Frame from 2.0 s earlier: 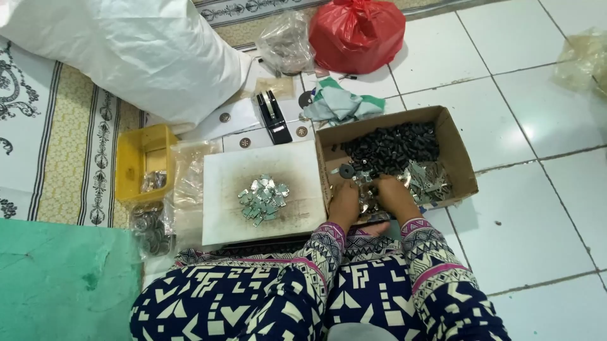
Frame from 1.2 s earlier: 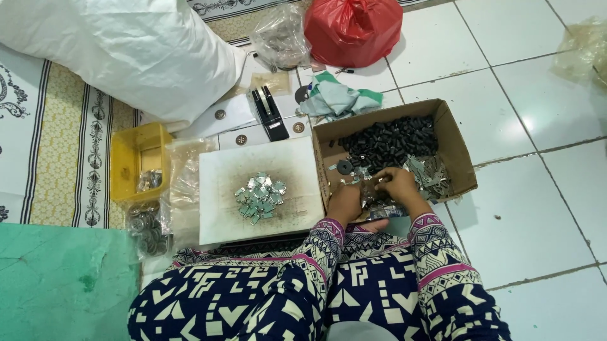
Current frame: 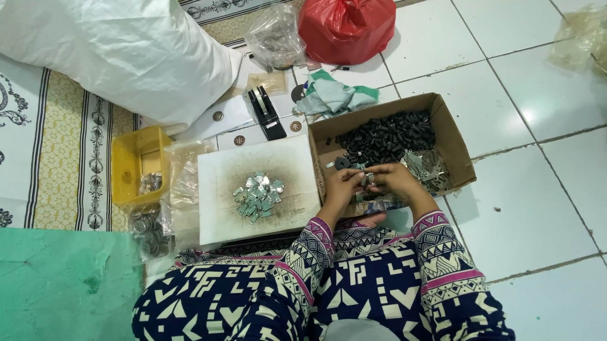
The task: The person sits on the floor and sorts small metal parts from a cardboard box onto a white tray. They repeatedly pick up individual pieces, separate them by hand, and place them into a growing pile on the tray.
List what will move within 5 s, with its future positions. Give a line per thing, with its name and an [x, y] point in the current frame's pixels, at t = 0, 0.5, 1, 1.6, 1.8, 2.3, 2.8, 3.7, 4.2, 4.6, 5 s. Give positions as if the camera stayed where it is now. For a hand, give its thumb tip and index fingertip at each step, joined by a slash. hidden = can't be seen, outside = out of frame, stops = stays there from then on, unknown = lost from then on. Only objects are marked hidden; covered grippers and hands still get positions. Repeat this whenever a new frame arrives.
small silver metal plates: [367, 177] [366, 172] [310, 189] [250, 187] hidden hidden hidden hidden hidden hidden hidden
left hand: [364, 172]/[361, 170] [362, 167]/[360, 165] [298, 184]/[304, 179] [242, 195]/[245, 183] [233, 195]/[235, 186] [330, 185]/[332, 176] [373, 202]/[374, 197] [376, 197]/[375, 192] [383, 177]/[389, 173] [391, 179]/[396, 167] [384, 176]/[386, 171]
right hand: [371, 180]/[366, 169] [369, 167]/[366, 163] [313, 181]/[309, 182] [254, 185]/[254, 180] [263, 183]/[263, 176] [397, 170]/[395, 160] [410, 178]/[408, 173] [422, 157]/[424, 153] [481, 152]/[506, 133] [480, 149]/[496, 129] [402, 170]/[393, 160]

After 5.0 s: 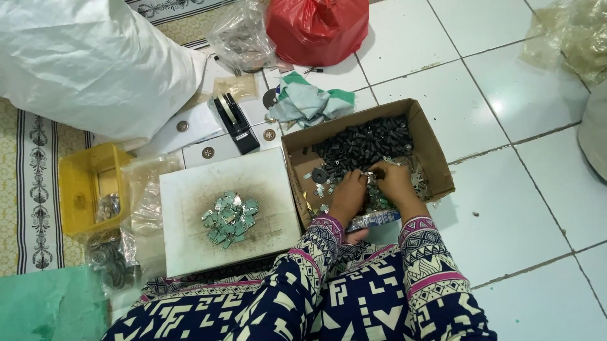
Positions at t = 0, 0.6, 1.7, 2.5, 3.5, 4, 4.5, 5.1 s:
small silver metal plates: [369, 176] [364, 178] [345, 187] [237, 216] hidden hidden hidden hidden
left hand: [362, 186]/[364, 180] [361, 187]/[359, 187] [345, 191]/[338, 185] [232, 223]/[231, 219] [237, 203]/[234, 194] [361, 186]/[364, 181] [363, 198]/[362, 184] [364, 199]/[360, 187]
right hand: [380, 179]/[371, 168] [373, 191]/[367, 164] [345, 186]/[350, 168] [237, 221]/[242, 199] [337, 176]/[328, 162] [391, 200]/[381, 196] [377, 199]/[366, 177] [378, 192]/[367, 179]

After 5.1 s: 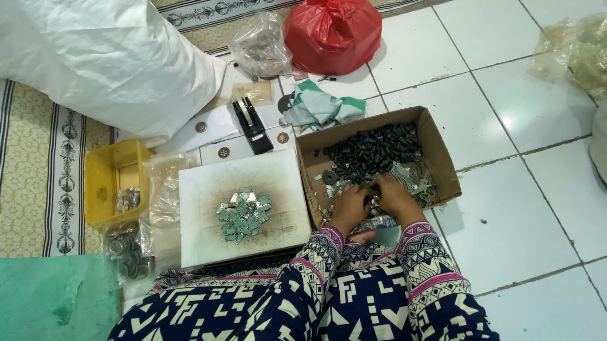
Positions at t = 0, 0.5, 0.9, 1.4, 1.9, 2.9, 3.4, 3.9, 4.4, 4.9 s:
small silver metal plates: hidden [371, 195] [373, 195] [368, 186] [357, 185] [291, 201] [236, 201] hidden hidden hidden
left hand: [370, 206]/[366, 194] [368, 205]/[368, 193] [365, 201]/[367, 199] [370, 187]/[365, 180] [358, 184]/[353, 178] [288, 204]/[285, 197] [224, 213]/[221, 204] [253, 206]/[252, 192] [374, 196]/[375, 192] [369, 205]/[368, 189]
right hand: [384, 199]/[374, 186] [381, 205]/[373, 185] [376, 209]/[370, 187] [368, 193]/[372, 166] [359, 190]/[366, 159] [293, 203]/[294, 177] [249, 207]/[241, 188] [350, 181]/[346, 165] [393, 204]/[397, 199] [386, 193]/[375, 181]

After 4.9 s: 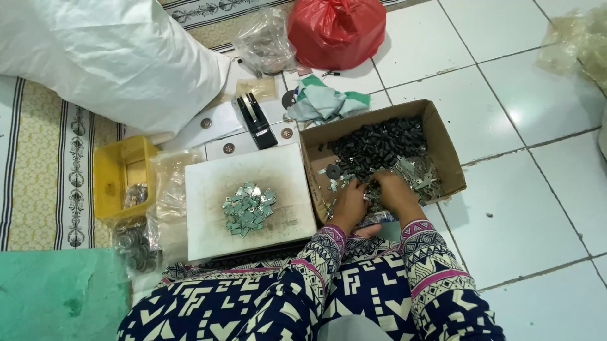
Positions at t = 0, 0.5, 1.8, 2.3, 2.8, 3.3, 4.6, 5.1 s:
small silver metal plates: hidden hidden [368, 188] [370, 182] [362, 186] [300, 198] hidden hidden
left hand: [367, 203]/[366, 187] [366, 201]/[365, 189] [364, 187]/[365, 187] [368, 181]/[367, 180] [357, 177]/[357, 181] [295, 197]/[295, 191] [274, 184]/[275, 175] [375, 193]/[378, 190]
right hand: [383, 191]/[372, 179] [380, 195]/[371, 181] [374, 194]/[370, 181] [374, 184]/[373, 175] [366, 182]/[366, 177] [304, 192]/[306, 186] [374, 169]/[371, 158] [398, 191]/[400, 193]

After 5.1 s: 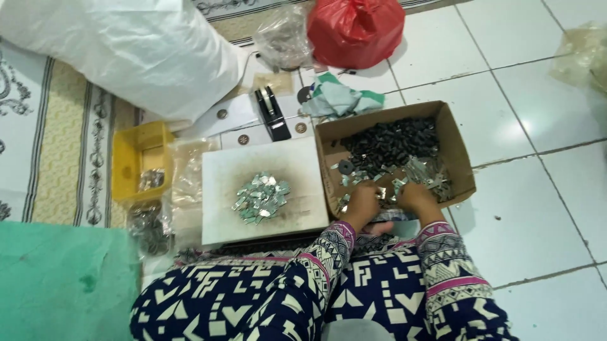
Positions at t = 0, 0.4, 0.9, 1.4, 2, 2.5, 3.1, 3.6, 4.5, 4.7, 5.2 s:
small silver metal plates: hidden hidden hidden hidden hidden [376, 184] [373, 182] [372, 183] [285, 192] [260, 188] hidden
left hand: [376, 196]/[379, 193] [368, 192]/[369, 185] [371, 195]/[371, 181] [372, 195]/[368, 191] [372, 197]/[367, 196] [368, 187]/[367, 184] [367, 181]/[364, 180] [368, 180]/[366, 176] [282, 197]/[280, 186] [253, 195]/[250, 185] [238, 193]/[238, 183]
right hand: [400, 195]/[401, 198] [387, 188]/[380, 176] [382, 194]/[377, 180] [379, 196]/[375, 190] [383, 187]/[382, 183] [388, 184]/[387, 180] [382, 190]/[378, 182] [379, 187]/[376, 184] [289, 195]/[292, 186] [261, 197]/[263, 188] [274, 186]/[271, 179]

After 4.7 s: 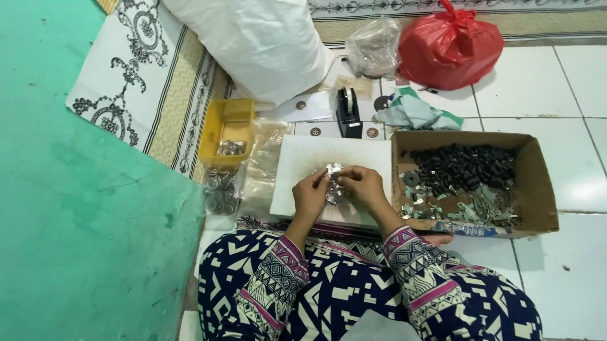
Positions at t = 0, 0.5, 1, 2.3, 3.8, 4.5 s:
left hand: [327, 178]/[326, 169] [317, 172]/[319, 164] [419, 201]/[423, 192] [456, 225]/[451, 214] [458, 191]/[452, 191] [447, 194]/[443, 191]
right hand: [334, 182]/[337, 175] [349, 175]/[348, 168] [484, 211]/[485, 204] [475, 218]/[466, 209] [457, 197]/[454, 194] [456, 194]/[452, 192]

